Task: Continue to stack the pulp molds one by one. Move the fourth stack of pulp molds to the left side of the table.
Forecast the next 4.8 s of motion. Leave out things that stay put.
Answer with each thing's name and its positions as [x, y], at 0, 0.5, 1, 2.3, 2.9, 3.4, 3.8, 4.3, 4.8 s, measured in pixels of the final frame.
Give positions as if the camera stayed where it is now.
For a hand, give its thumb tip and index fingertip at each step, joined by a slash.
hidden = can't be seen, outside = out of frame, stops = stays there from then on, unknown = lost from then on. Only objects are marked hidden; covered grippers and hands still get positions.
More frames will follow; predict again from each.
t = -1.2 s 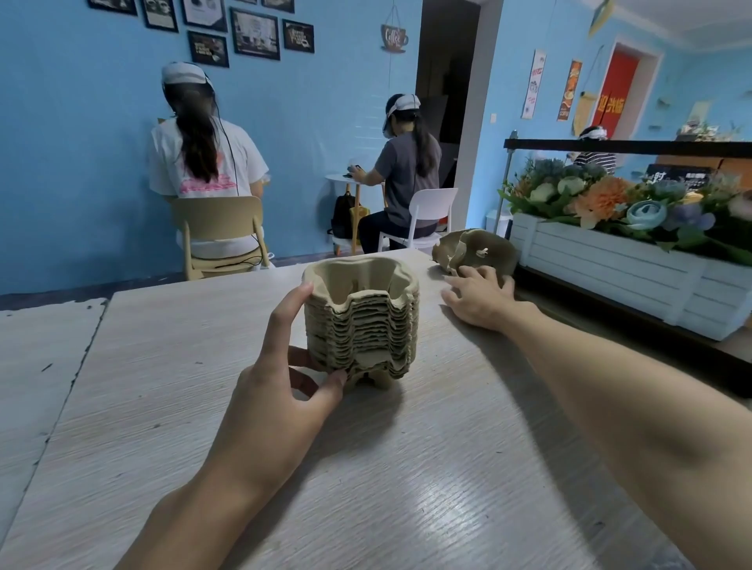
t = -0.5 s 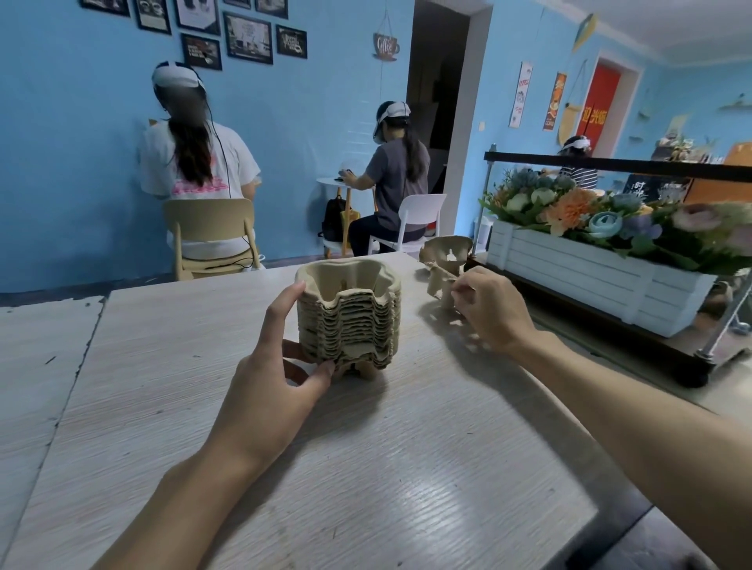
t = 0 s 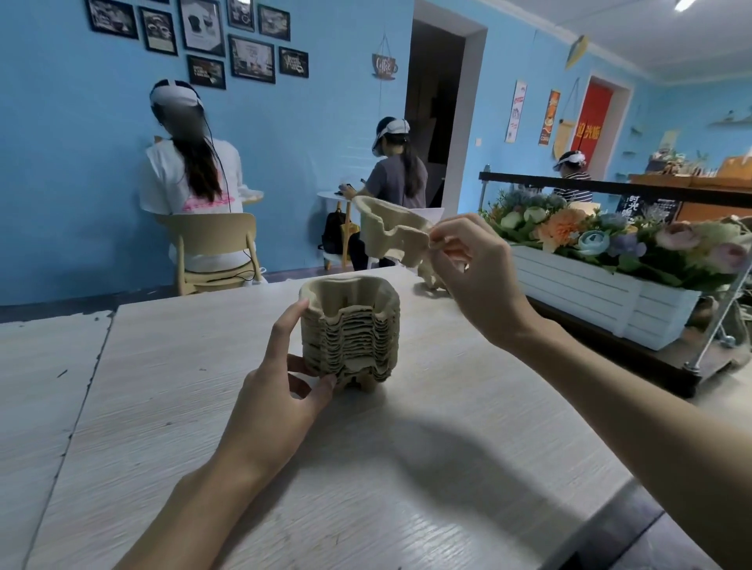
stack of brown pulp molds: [350, 331] [350, 331] [350, 331] [350, 331] [350, 331] [352, 326] [279, 314] hidden hidden
single brown pulp mold: [394, 230] [348, 283] hidden hidden hidden hidden hidden hidden hidden
single brown pulp mold: [431, 276] [431, 276] [431, 276] [414, 232] [357, 268] hidden hidden hidden hidden
left hand: [339, 376]/[312, 293] [339, 375]/[312, 293] [345, 373]/[323, 289] [346, 373]/[325, 293] [343, 372]/[303, 291] [349, 337]/[316, 288] [246, 293]/[220, 264] unknown
right hand: [432, 251]/[428, 241] [389, 292]/[383, 283] [431, 291]/[426, 280] [427, 243]/[425, 242] [381, 277]/[380, 282] [385, 285]/[369, 292] [327, 251]/[310, 249] unknown

